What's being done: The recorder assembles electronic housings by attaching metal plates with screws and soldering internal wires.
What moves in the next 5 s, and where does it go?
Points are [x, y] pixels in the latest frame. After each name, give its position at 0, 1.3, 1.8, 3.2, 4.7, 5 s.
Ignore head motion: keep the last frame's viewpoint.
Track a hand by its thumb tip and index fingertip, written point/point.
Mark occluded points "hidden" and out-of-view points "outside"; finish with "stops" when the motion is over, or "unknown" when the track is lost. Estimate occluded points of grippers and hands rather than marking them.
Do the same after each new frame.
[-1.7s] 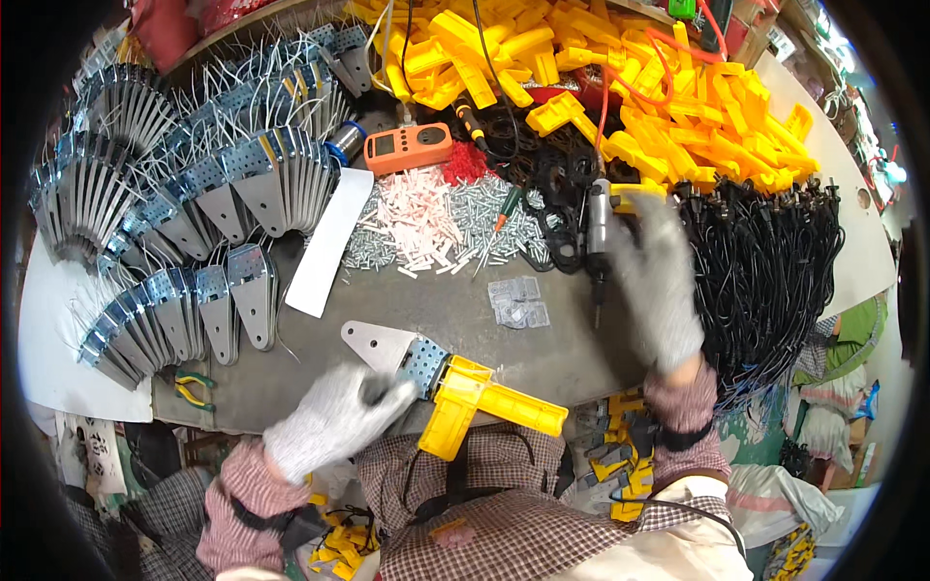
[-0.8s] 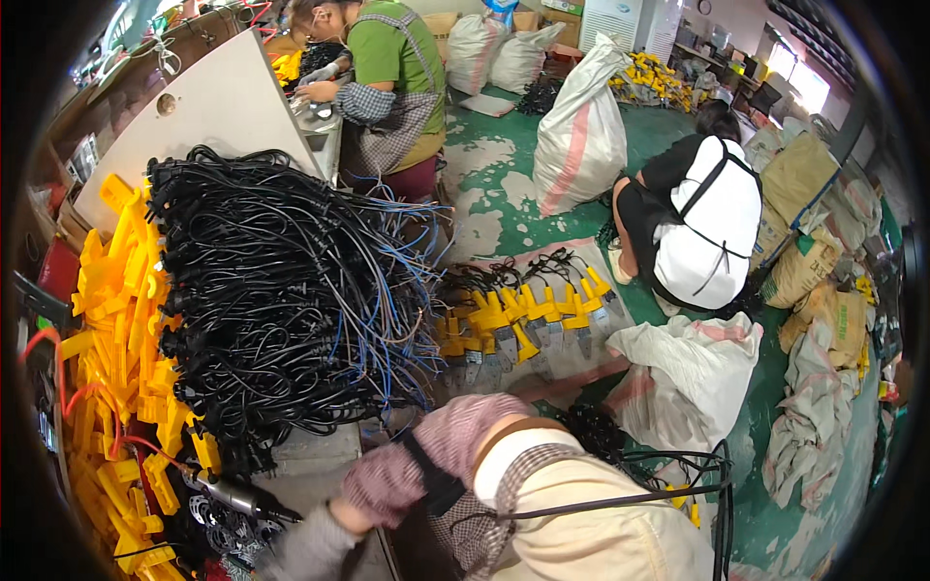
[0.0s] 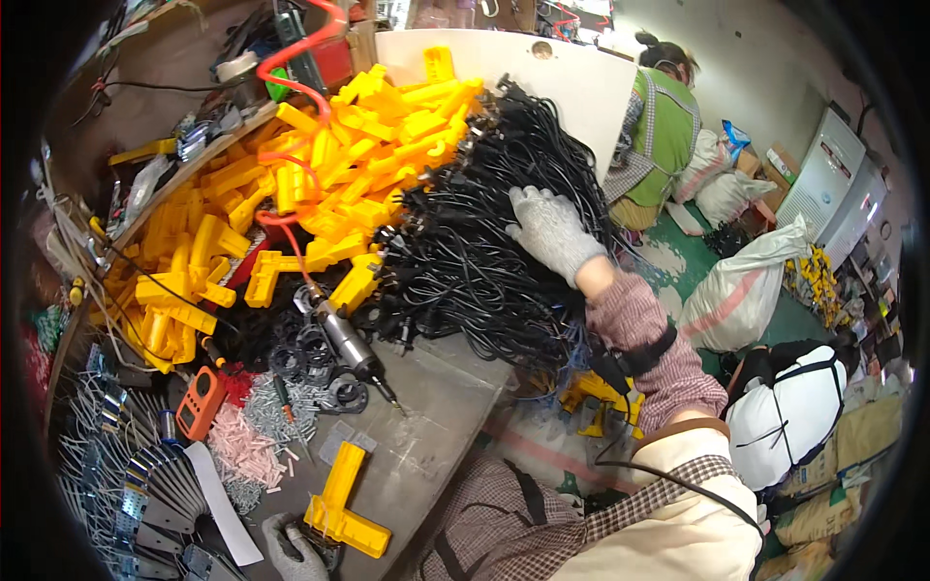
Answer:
yellow housing with metal plate: [330, 516] [332, 534] [332, 533] [325, 535] stops
black power cord: hidden [355, 409] [331, 413] [315, 409] [319, 398] [323, 395]
small pale pink sleeve: hidden hidden hidden [286, 491] [292, 453] [310, 490]
small pale pink sleeve: hidden hidden hidden hidden [287, 453] [273, 481]
left hand: [293, 529]/[288, 519] [305, 546]/[305, 540] [304, 549]/[305, 543] [278, 497]/[279, 481] [299, 466]/[287, 458] [272, 486]/[269, 482]
right hand: [512, 221]/[519, 204] [365, 401]/[340, 380] [391, 461]/[369, 460] [308, 469]/[301, 458] [294, 436]/[291, 441] [305, 472]/[303, 465]

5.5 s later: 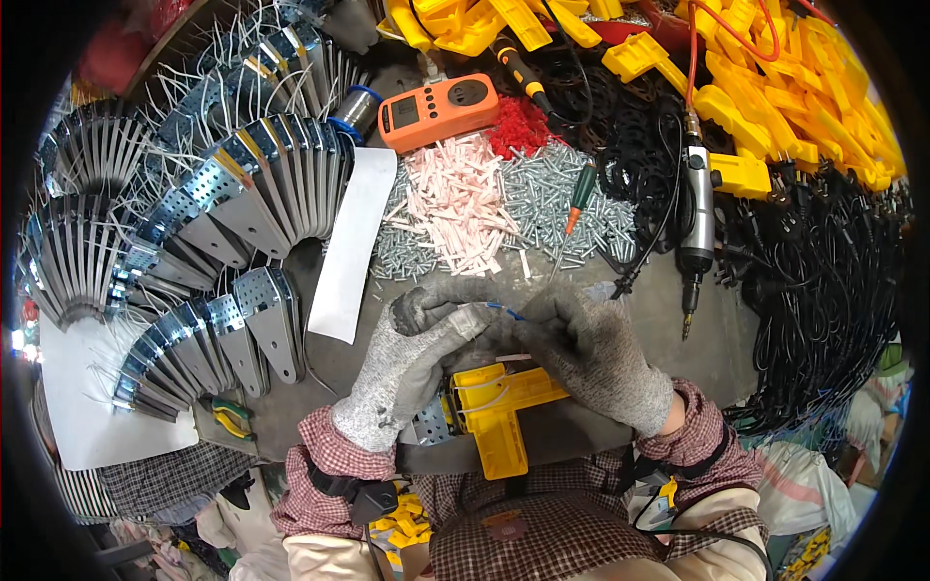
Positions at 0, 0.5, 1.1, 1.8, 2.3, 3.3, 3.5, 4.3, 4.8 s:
black power cord: [639, 264] [643, 263] [645, 256] [643, 265] [641, 270] [651, 260] [658, 258] [661, 261] [665, 262]
small pale pink sleeve: [511, 357] [523, 359] [523, 351] hidden hidden hidden [578, 297] hidden hidden
small pale pink sleeve: [485, 305] hidden hidden [522, 288] hidden hidden hidden hidden hidden
small red indicator light with leads: hidden hidden hidden hidden hidden hidden [533, 126] [559, 287] [544, 330]
left hand: [475, 314]/[485, 293] [490, 334]/[503, 312] [516, 329]/[515, 310] [492, 292]/[495, 279] [508, 301]/[507, 289] [516, 156]/[544, 135] [516, 143]/[538, 120] [522, 325]/[559, 316] [509, 376]/[536, 350]
right hand: [526, 336]/[528, 316] [530, 335]/[529, 325] [537, 323]/[518, 286] [545, 319]/[524, 257] [529, 337]/[507, 292] [552, 278]/[539, 312] [565, 248]/[522, 275] [564, 257]/[527, 264] [560, 304]/[555, 308]

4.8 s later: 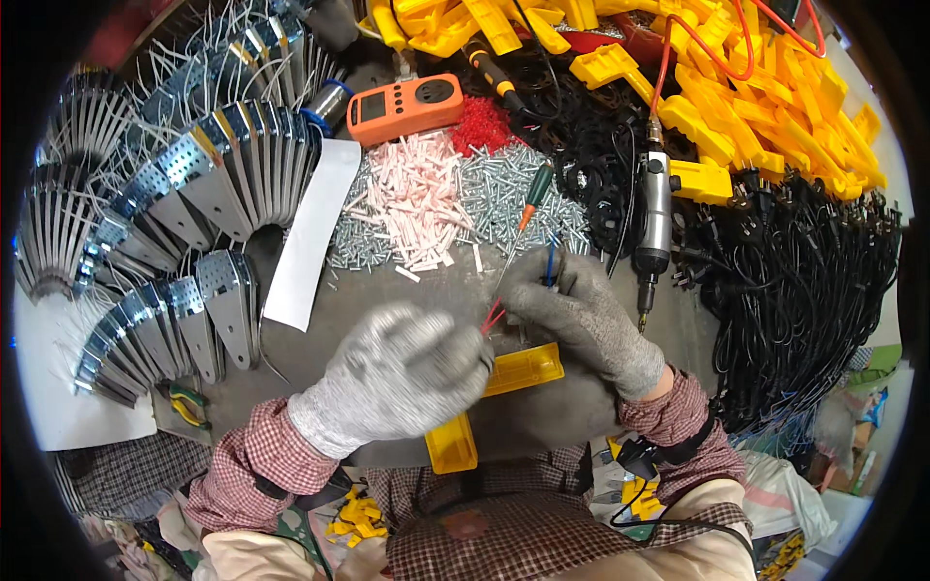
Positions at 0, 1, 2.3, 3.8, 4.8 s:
black power cord: [616, 257] [582, 276] [569, 273] [552, 293] [570, 295]
small red indicator light with leads: [491, 320] [459, 350] [448, 340] [410, 371] hidden
left hand: [455, 366]/[483, 340] [443, 369]/[437, 359] [444, 357]/[432, 335] [442, 383]/[439, 347] [432, 361]/[454, 321]
right hand: [509, 295]/[505, 301] [471, 334]/[473, 335] [465, 338]/[462, 328] [463, 372]/[455, 352] [462, 365]/[456, 339]

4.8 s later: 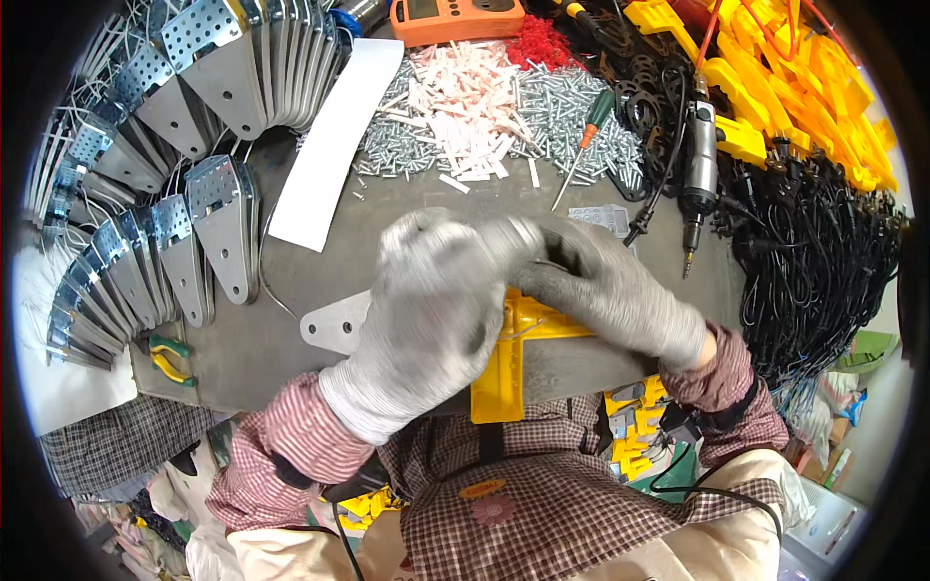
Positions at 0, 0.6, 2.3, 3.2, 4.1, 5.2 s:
small red indicator light with leads: hidden hidden [496, 272] [494, 248] stops
left hand: [488, 281]/[523, 232] [490, 293]/[520, 260] [482, 375]/[506, 347] [490, 317]/[465, 233] [480, 321]/[499, 283] [479, 308]/[505, 287]

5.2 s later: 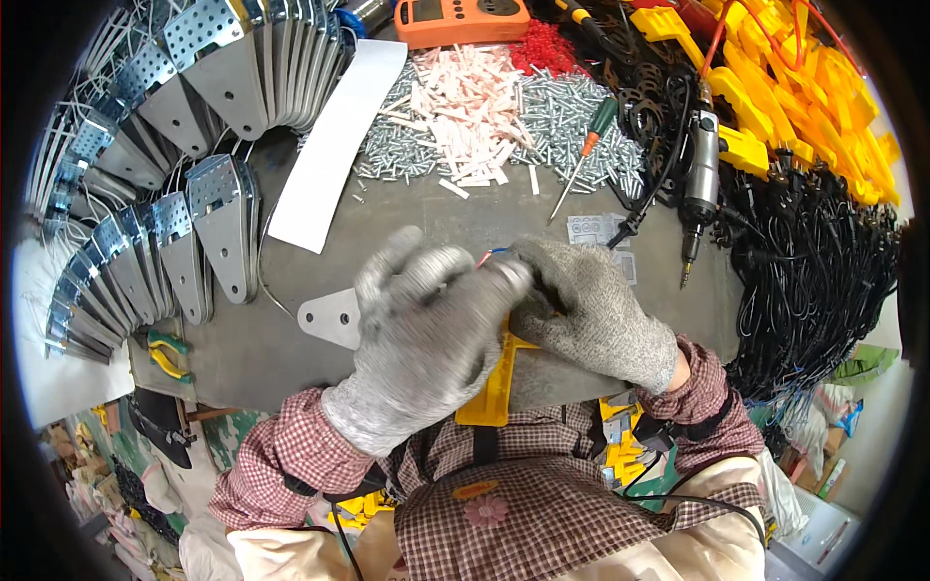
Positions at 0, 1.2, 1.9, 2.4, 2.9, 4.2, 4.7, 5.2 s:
black power cord: [631, 225] [601, 250] [601, 250] [601, 250] [601, 250] [601, 250] [602, 243] [648, 222]
black and orange soldering iron: [578, 15] outside [586, 136] [591, 130] [597, 156] [589, 16] [565, 4] [565, 4]
white paper strip: [333, 142] [444, 141] [438, 154] [436, 152] [445, 164] [404, 106] [333, 134] [333, 134]
thin solder wire: [263, 282] [513, 269] [486, 267] [486, 271] [528, 310] hidden [300, 280] [300, 280]
left hand: [478, 315]/[504, 295] [487, 246]/[504, 225] [451, 275]/[483, 213] [449, 264]/[475, 208] [474, 343]/[524, 288] [513, 211]/[489, 197] [556, 277]/[571, 240] [490, 317]/[490, 298]
right hand: [515, 312]/[500, 269] outside [611, 66]/[582, 87] [618, 69]/[587, 80] [615, 72]/[586, 96] [560, 10]/outside [632, 182]/[614, 136] [577, 306]/[563, 279]

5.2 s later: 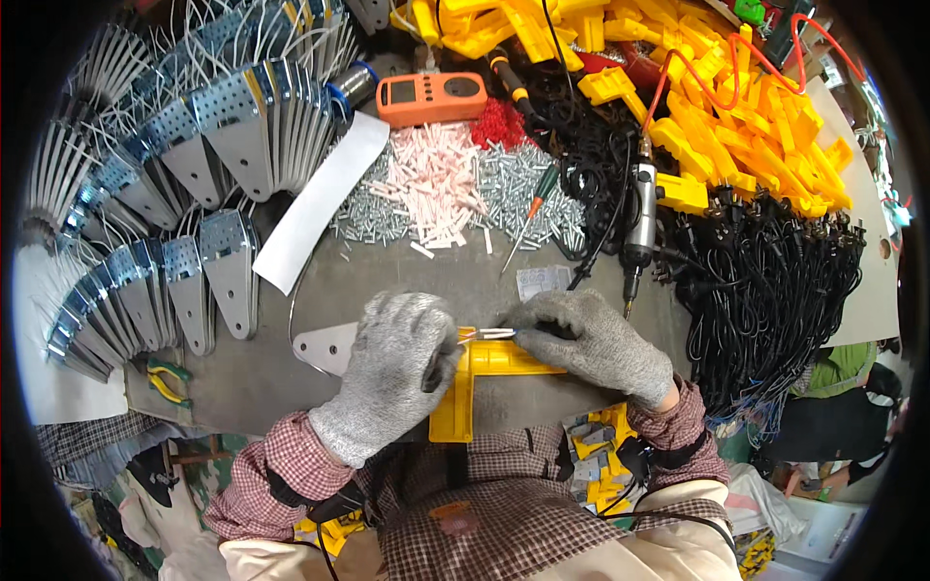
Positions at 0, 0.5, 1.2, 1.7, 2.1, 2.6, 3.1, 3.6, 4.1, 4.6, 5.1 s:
yellow housing with metal plate: [458, 360] [477, 358] [473, 341] [465, 353] [467, 354] [457, 362] [459, 362] [442, 338] [447, 322] [441, 325] [540, 356]
black power cord: [584, 267] hidden hidden [587, 266] [574, 299] [574, 299] [574, 299] [598, 248] [580, 262] [586, 264] hidden
green and orange screwdriver: [536, 203] [536, 203] [536, 203] [536, 203] [536, 203] [506, 229] [510, 240] [552, 280] [519, 311] [489, 310] hidden
small pale pink sleeve: [497, 336] hidden hidden [473, 353] [484, 363] [480, 365] [475, 366] [476, 361] [476, 361] [476, 361] hidden
small pale pink sleeve: [497, 330] [484, 311] [470, 292] [474, 292] [474, 289] [474, 289] [474, 289] [474, 289] [474, 289] [474, 289] hidden
left hand: [451, 353]/[449, 337] [433, 365]/[471, 318] [442, 347]/[434, 337] [445, 361]/[463, 337] [453, 360]/[473, 330] [464, 359]/[483, 337] [447, 358]/[472, 330] [451, 413]/[454, 372] [476, 390]/[460, 350] [458, 374]/[456, 343] [508, 304]/[515, 211]
right hand: [521, 341]/[510, 320] [511, 322]/[505, 312] [483, 295]/[483, 255] [485, 294]/[493, 285] [568, 181]/[545, 158] [518, 249]/[520, 219] [521, 254]/[521, 224] [543, 292]/[546, 272] [486, 329]/[490, 305] [456, 329]/[476, 304] [445, 235]/[450, 220]

